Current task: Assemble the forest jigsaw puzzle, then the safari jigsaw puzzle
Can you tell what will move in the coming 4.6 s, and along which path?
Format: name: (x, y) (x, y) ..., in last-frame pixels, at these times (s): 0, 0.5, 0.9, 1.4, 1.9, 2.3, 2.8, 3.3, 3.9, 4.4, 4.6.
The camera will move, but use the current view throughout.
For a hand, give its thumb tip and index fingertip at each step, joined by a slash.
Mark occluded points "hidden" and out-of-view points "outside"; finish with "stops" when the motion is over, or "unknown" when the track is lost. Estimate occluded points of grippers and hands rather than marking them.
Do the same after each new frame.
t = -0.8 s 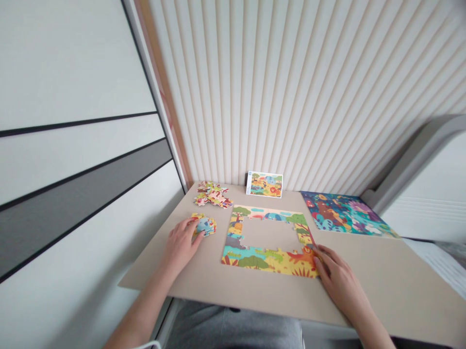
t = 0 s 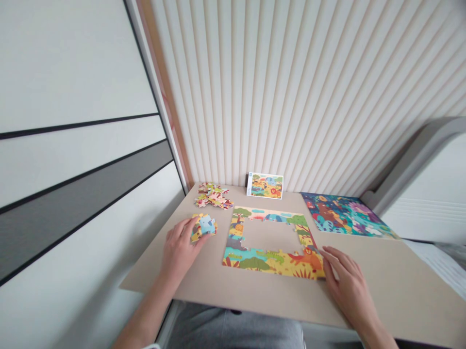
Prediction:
blue elephant puzzle piece: (206, 225) (265, 257) (285, 232) (273, 227) (275, 225) (275, 225) (275, 225) (274, 226) (275, 232) (273, 231) (252, 246)
left hand: (207, 234)/(199, 219) (267, 275)/(260, 248) (259, 273)/(265, 260) (259, 275)/(265, 265) (259, 275)/(265, 265) (259, 275)/(264, 265) (258, 275)/(264, 264) (259, 275)/(264, 265) (225, 245)/(227, 232) (198, 237)/(195, 224) (191, 233)/(185, 224)
right hand: (324, 266)/(317, 255) (275, 267)/(269, 271) (291, 228)/(289, 233) (282, 224)/(281, 222) (276, 232)/(275, 226) (277, 232)/(274, 226) (280, 233)/(274, 226) (282, 234)/(274, 227) (280, 238)/(274, 229) (278, 239)/(274, 227) (257, 255)/(254, 241)

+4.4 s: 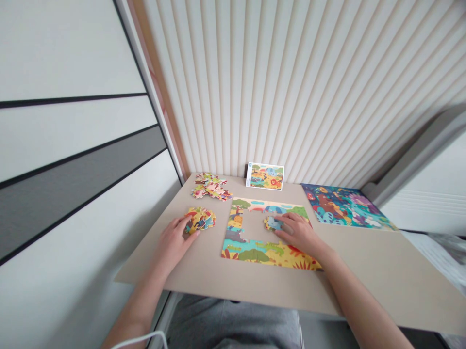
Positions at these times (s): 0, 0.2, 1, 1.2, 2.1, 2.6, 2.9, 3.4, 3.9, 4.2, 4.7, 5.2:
blue elephant puzzle piece: (273, 223) (252, 238) (203, 252) stops
yellow and dark blue puzzle piece: (191, 225) (182, 224) (174, 224) (174, 225) (179, 226) stops
red-orange lion puzzle piece: (192, 216) (192, 216) (191, 217) (192, 216) (296, 232) (296, 239) stops
left hand: (196, 229)/(192, 216) (189, 226)/(182, 216) (180, 226)/(169, 222) (180, 226)/(170, 223) (185, 229)/(176, 223) stops
right hand: (278, 231)/(274, 219) (258, 247)/(254, 233) (192, 223)/(196, 213) (193, 221)/(197, 213) (303, 238)/(298, 225) (304, 247)/(297, 236) (304, 245)/(296, 236) (302, 244)/(294, 235) (305, 243)/(294, 239) (308, 245)/(296, 241) (309, 243)/(299, 234) (313, 238)/(306, 233)

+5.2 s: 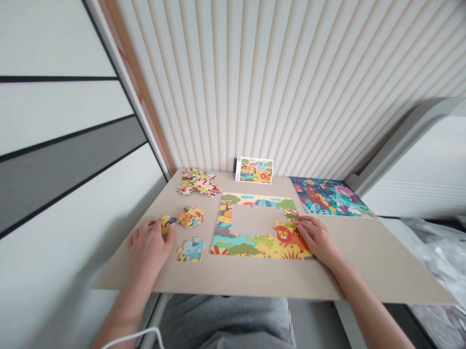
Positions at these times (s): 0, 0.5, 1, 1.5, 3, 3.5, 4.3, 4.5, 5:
orange and yellow puzzle piece: (191, 216) (193, 216) (195, 217) (233, 225) (238, 209) stops
left hand: (170, 228)/(162, 222) (186, 227)/(187, 217) (194, 230)/(190, 215) (233, 243)/(234, 229) (235, 248)/(238, 238) (235, 247)/(239, 238) (225, 240)/(229, 228) (203, 226)/(202, 212) (190, 218)/(189, 205)
right hand: (300, 228)/(294, 224) (299, 229)/(293, 225) (298, 226)/(292, 223) (243, 228)/(240, 224) (243, 207)/(247, 204) (240, 207)/(242, 205) (254, 209)/(251, 214) stops

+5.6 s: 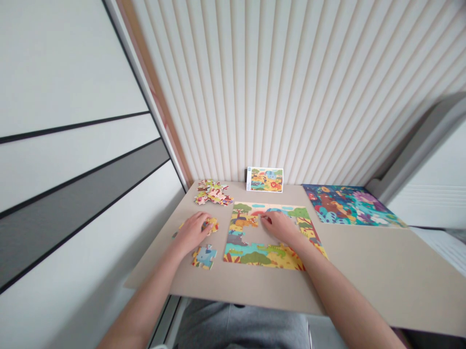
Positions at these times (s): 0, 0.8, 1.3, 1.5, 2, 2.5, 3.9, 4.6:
gray hippo puzzle piece: hidden hidden (216, 226) (216, 226) (215, 225) (218, 221) (249, 235) (249, 236)
multicolored puzzle piece: (208, 224) (207, 222) (200, 216) (202, 219) hidden hidden (196, 231) (196, 231)
left hand: (214, 226)/(214, 220) (214, 227)/(213, 214) (208, 216)/(206, 203) (211, 223)/(213, 213) (219, 231)/(217, 219) (216, 218)/(213, 221) (238, 257)/(245, 242) (242, 260)/(249, 244)
right hand: (265, 218)/(263, 220) (265, 217)/(262, 220) (265, 218)/(262, 220) (265, 218)/(262, 220) (265, 218)/(261, 219) (264, 217)/(261, 221) (260, 234)/(256, 229) (257, 230)/(260, 238)

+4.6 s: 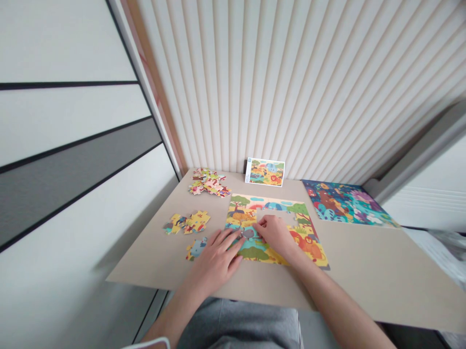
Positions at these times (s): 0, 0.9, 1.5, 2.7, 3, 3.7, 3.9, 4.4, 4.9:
yellow patterned puzzle piece: (199, 219) (199, 219) (199, 219) (236, 227) (247, 231) (264, 214) (262, 214) (267, 223) (268, 230)
left hand: (240, 256)/(248, 240) (240, 255)/(247, 238) (239, 258)/(246, 250) (238, 239)/(233, 216) (245, 246)/(244, 223) (245, 253)/(251, 245) stops
right hand: (256, 225)/(259, 233) (252, 228)/(251, 229) (281, 212)/(276, 213) (256, 229)/(258, 242) (256, 224)/(258, 232) (271, 213)/(272, 221) (270, 212)/(270, 217) (274, 219)/(274, 218) (275, 226)/(278, 225)

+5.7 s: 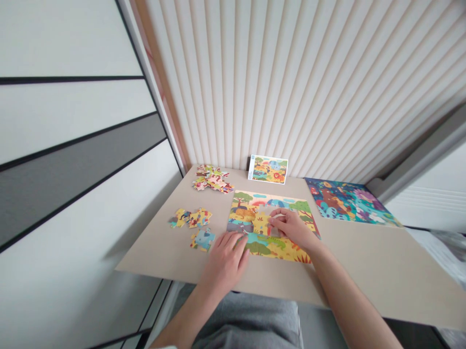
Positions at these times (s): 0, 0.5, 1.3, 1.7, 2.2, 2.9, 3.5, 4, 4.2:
blue elephant puzzle piece: (202, 238) (202, 238) (207, 241) (224, 229) (281, 208) stops
yellow patterned puzzle piece: (262, 224) (220, 208) stops
left hand: (244, 249)/(250, 239) (226, 258)/(233, 250) (201, 227)/(198, 216) (199, 227)/(199, 218) stops
right hand: (269, 219)/(271, 219) (229, 210)/(228, 206) (205, 255)/(210, 237) (233, 228)/(229, 219) (288, 211)/(285, 204) (281, 217)/(280, 209) (280, 216)/(279, 208) (286, 216)/(283, 211) (280, 222)/(282, 210)

